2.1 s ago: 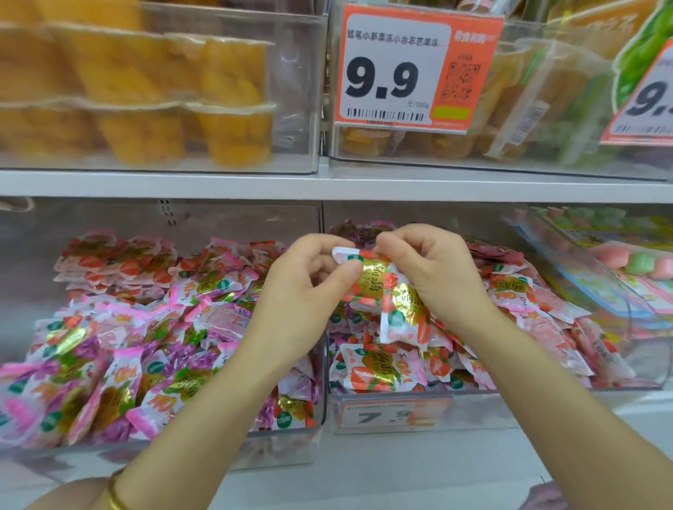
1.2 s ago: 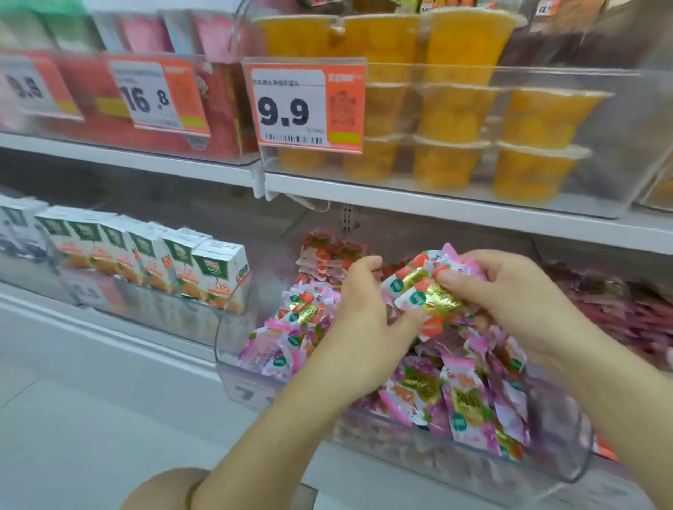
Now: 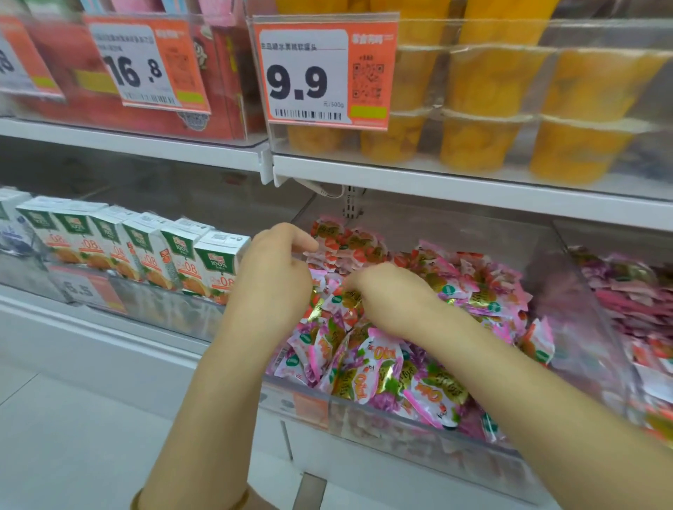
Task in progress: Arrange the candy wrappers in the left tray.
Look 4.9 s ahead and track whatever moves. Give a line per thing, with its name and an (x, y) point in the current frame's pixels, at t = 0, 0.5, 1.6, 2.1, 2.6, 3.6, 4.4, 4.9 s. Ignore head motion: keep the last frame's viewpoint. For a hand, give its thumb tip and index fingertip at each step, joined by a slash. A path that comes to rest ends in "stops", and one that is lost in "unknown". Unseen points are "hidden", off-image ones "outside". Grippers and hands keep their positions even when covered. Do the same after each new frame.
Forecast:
pair of strawberry candy packets: hidden hidden (643, 435) (652, 428) outside outside (475, 287) (327, 269)
left hand: (281, 256)/(314, 239) (375, 260)/(405, 248) (631, 315)/outside (625, 320)/outside (627, 319)/outside outside (466, 274)/(462, 278) (285, 268)/(290, 247)
right hand: (377, 290)/(347, 286) (451, 295)/(398, 280) outside/(637, 346) (672, 440)/outside outside outside (508, 269)/(494, 244) (315, 249)/(334, 233)

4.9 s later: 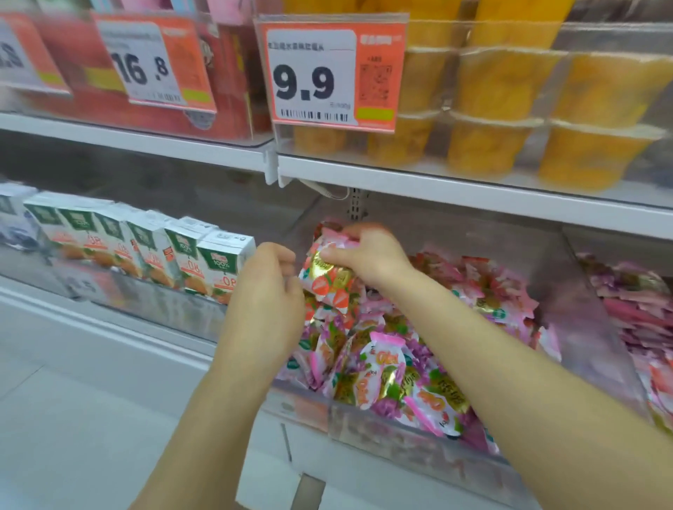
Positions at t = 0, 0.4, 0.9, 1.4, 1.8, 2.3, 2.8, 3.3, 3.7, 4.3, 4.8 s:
pair of strawberry candy packets: (330, 270) (325, 287) (330, 288) (336, 289) stops
pair of strawberry candy packets: hidden hidden hidden (644, 429) (644, 429) outside (625, 392) (650, 423) outside outside outside
left hand: (287, 269)/(293, 248) (285, 270)/(295, 256) (383, 265)/(393, 243) (618, 323)/(633, 302) (628, 322)/(656, 310) (627, 325)/(645, 311) (629, 325)/(645, 310) (639, 329)/(647, 315) (634, 328)/(648, 313) outside (645, 305)/outside
right hand: (318, 250)/(338, 234) (329, 264)/(322, 250) (458, 274)/(426, 262) (647, 373)/(614, 349) (650, 454)/(612, 383) outside (624, 384)/(645, 381) (654, 425)/outside (671, 386)/outside outside outside

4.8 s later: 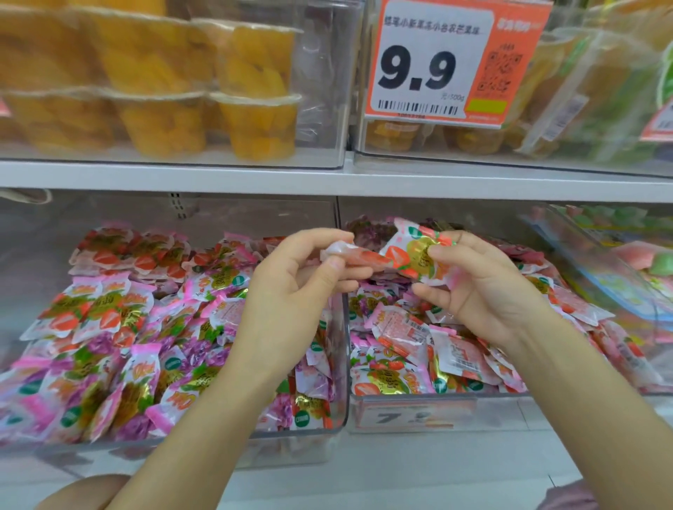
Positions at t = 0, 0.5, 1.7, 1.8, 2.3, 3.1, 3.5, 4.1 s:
pair of strawberry candy packets: (400, 256) (390, 265) (259, 272) (215, 273) (100, 292) stops
purple grape candy packet: hidden hidden hidden hidden (48, 389) (43, 394) (52, 322) (384, 276)
left hand: (339, 257)/(360, 240) (357, 275)/(352, 233) (230, 283)/(219, 234) (175, 285)/(163, 246) outside outside (5, 225)/(64, 235) (394, 292)/(382, 242)
right hand: (421, 252)/(431, 245) (419, 274)/(405, 257) (240, 263)/(243, 251) (200, 264)/(204, 257) (71, 284)/(98, 250) (53, 398)/(12, 378) (109, 286)/(103, 280) (382, 293)/(392, 281)

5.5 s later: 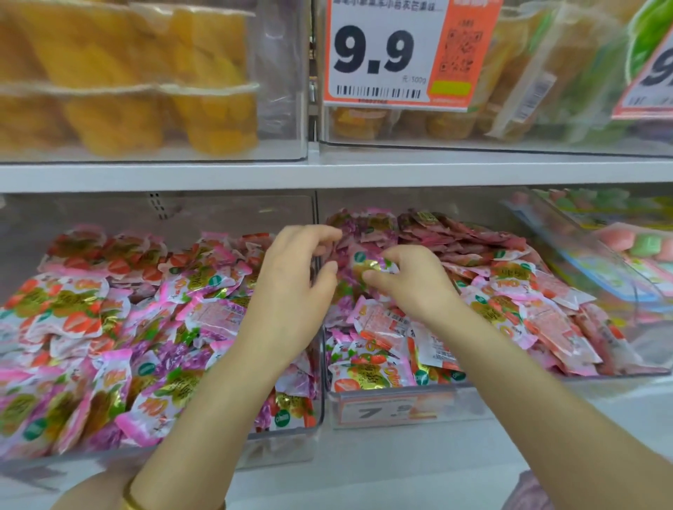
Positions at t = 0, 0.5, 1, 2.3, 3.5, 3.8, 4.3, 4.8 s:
purple grape candy packet: (363, 273) (355, 288) stops
pair of strawberry candy packets: (381, 326) (381, 326) (387, 318) (359, 360) (55, 329) (84, 323) (79, 290) (123, 251)
left hand: (331, 259)/(344, 226) (328, 260)/(341, 231) (328, 260)/(343, 233) (325, 261)/(342, 235) (41, 297)/(66, 309) (53, 310)/(68, 321) (11, 288)/(22, 271) outside
right hand: (362, 266)/(389, 278) (380, 275)/(372, 273) (386, 322)/(393, 300) (352, 360)/(364, 348) (92, 264)/(152, 277) (84, 304)/(83, 299) (82, 284)/(82, 277) (113, 226)/(124, 237)

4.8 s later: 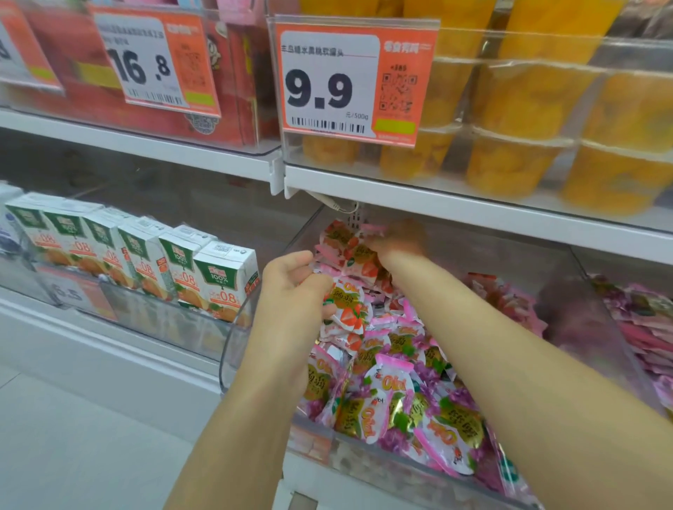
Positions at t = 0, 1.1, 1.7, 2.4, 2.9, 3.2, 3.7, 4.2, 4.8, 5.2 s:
purple grape candy packet: hidden (319, 385) (541, 360) outside outside (656, 470) stops
left hand: (326, 272)/(312, 247) (311, 269)/(319, 249) (541, 299)/(531, 303) (671, 353)/outside (655, 353)/outside (654, 355)/(671, 331) (654, 355)/outside (654, 356)/outside stops
right hand: (371, 236)/(370, 246) (320, 406)/(289, 345) (528, 352)/(530, 359) outside (659, 403)/outside outside/(668, 413) outside outside/(660, 404) outside outside

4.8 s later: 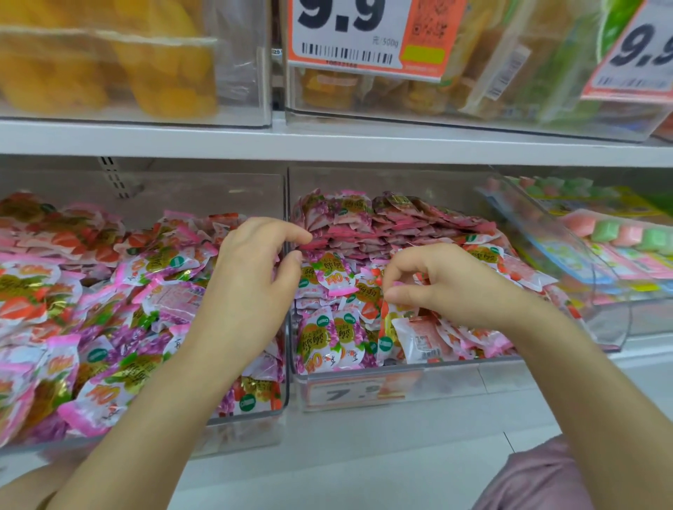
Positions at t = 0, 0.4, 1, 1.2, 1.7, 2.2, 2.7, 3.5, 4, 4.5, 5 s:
strawberry candy packet: (390, 321) (395, 309) (401, 303) (410, 251) (380, 223) (369, 262) (157, 307) (12, 258) (1, 274) outside outside
pink-backed strawberry candy packet: (423, 340) (423, 340) (421, 345) (407, 298) (330, 252) (259, 231) outside outside outside outside outside
left hand: (293, 249)/(312, 232) (294, 249)/(313, 231) (293, 251)/(312, 234) (313, 239)/(325, 228) (332, 243)/(336, 227) (276, 237)/(276, 202) (115, 301)/(92, 272) outside outside outside outside
right hand: (381, 293)/(385, 297) (385, 297)/(373, 291) (401, 332)/(384, 284) (394, 276)/(409, 226) (373, 230)/(384, 206) (365, 250)/(362, 232) (162, 266)/(122, 268) (7, 249)/(37, 230) outside/(22, 215) outside outside

